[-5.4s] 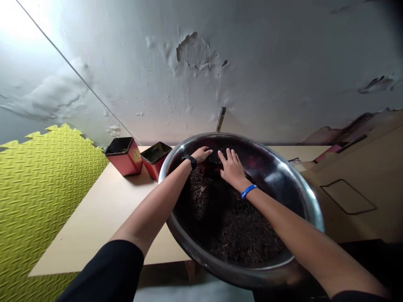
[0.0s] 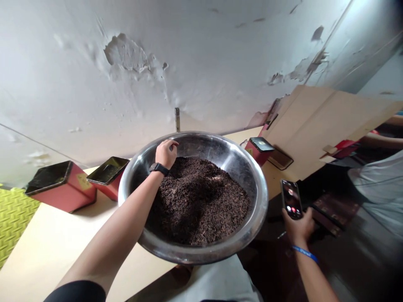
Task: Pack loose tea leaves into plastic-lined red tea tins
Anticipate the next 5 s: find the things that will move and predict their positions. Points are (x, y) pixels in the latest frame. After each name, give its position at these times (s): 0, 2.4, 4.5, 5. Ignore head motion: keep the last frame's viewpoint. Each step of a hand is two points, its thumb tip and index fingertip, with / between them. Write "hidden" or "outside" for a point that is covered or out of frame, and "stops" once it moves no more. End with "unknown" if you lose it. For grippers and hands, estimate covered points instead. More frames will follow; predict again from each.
smartphone: hidden (270, 199) (104, 265) (104, 265)
left hand: (174, 146)/(179, 146) (102, 171)/(100, 167) unknown

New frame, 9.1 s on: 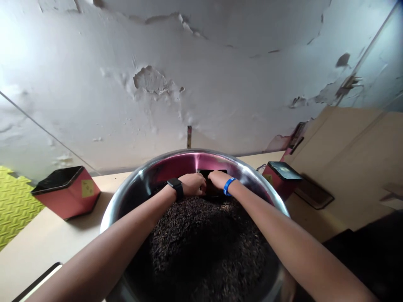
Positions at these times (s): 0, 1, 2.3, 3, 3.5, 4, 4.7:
left hand: (205, 194)/(204, 196) (202, 177)/(201, 176) (214, 181)/(206, 180) (204, 174)/(202, 179) (194, 170)/(197, 170) (192, 176)/(196, 173) (201, 179)/(201, 170)
right hand: (212, 183)/(207, 184) (219, 170)/(220, 168) (217, 166)/(218, 167) (212, 182)/(212, 183) (219, 167)/(222, 172) (218, 171)/(218, 172) (226, 177)/(223, 169)

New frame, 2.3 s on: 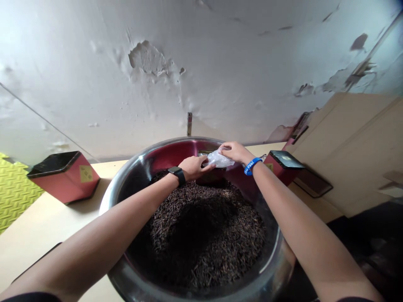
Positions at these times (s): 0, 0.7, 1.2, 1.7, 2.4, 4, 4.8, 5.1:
clear plastic liner bag: (218, 159) (206, 159) (211, 162) (212, 163) (212, 156) (212, 157) (205, 158) (205, 160)
left hand: (215, 166)/(207, 166) (205, 160)/(203, 165) (195, 156)/(197, 157) (193, 162)/(197, 159) (201, 165)/(201, 156) (201, 164)/(202, 162) (192, 158)/(193, 157) (191, 157)/(191, 161)
right hand: (219, 152)/(219, 153) (213, 168)/(213, 170) (220, 154)/(223, 158) (219, 158)/(218, 159) (227, 164)/(224, 156) (227, 167)/(223, 161) (224, 173)/(221, 169) (222, 172)/(215, 167)

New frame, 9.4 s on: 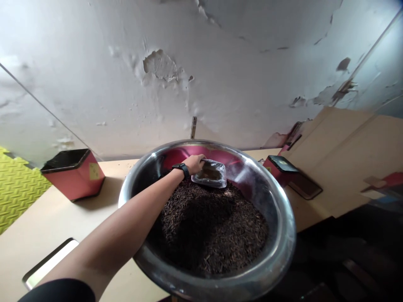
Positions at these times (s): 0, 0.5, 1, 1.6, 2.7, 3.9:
clear plastic liner bag: (210, 173) (209, 174) (212, 174) (213, 175) (206, 182) (212, 179)
handful of dark tea leaves: hidden hidden hidden (183, 212) (201, 175) (211, 165)

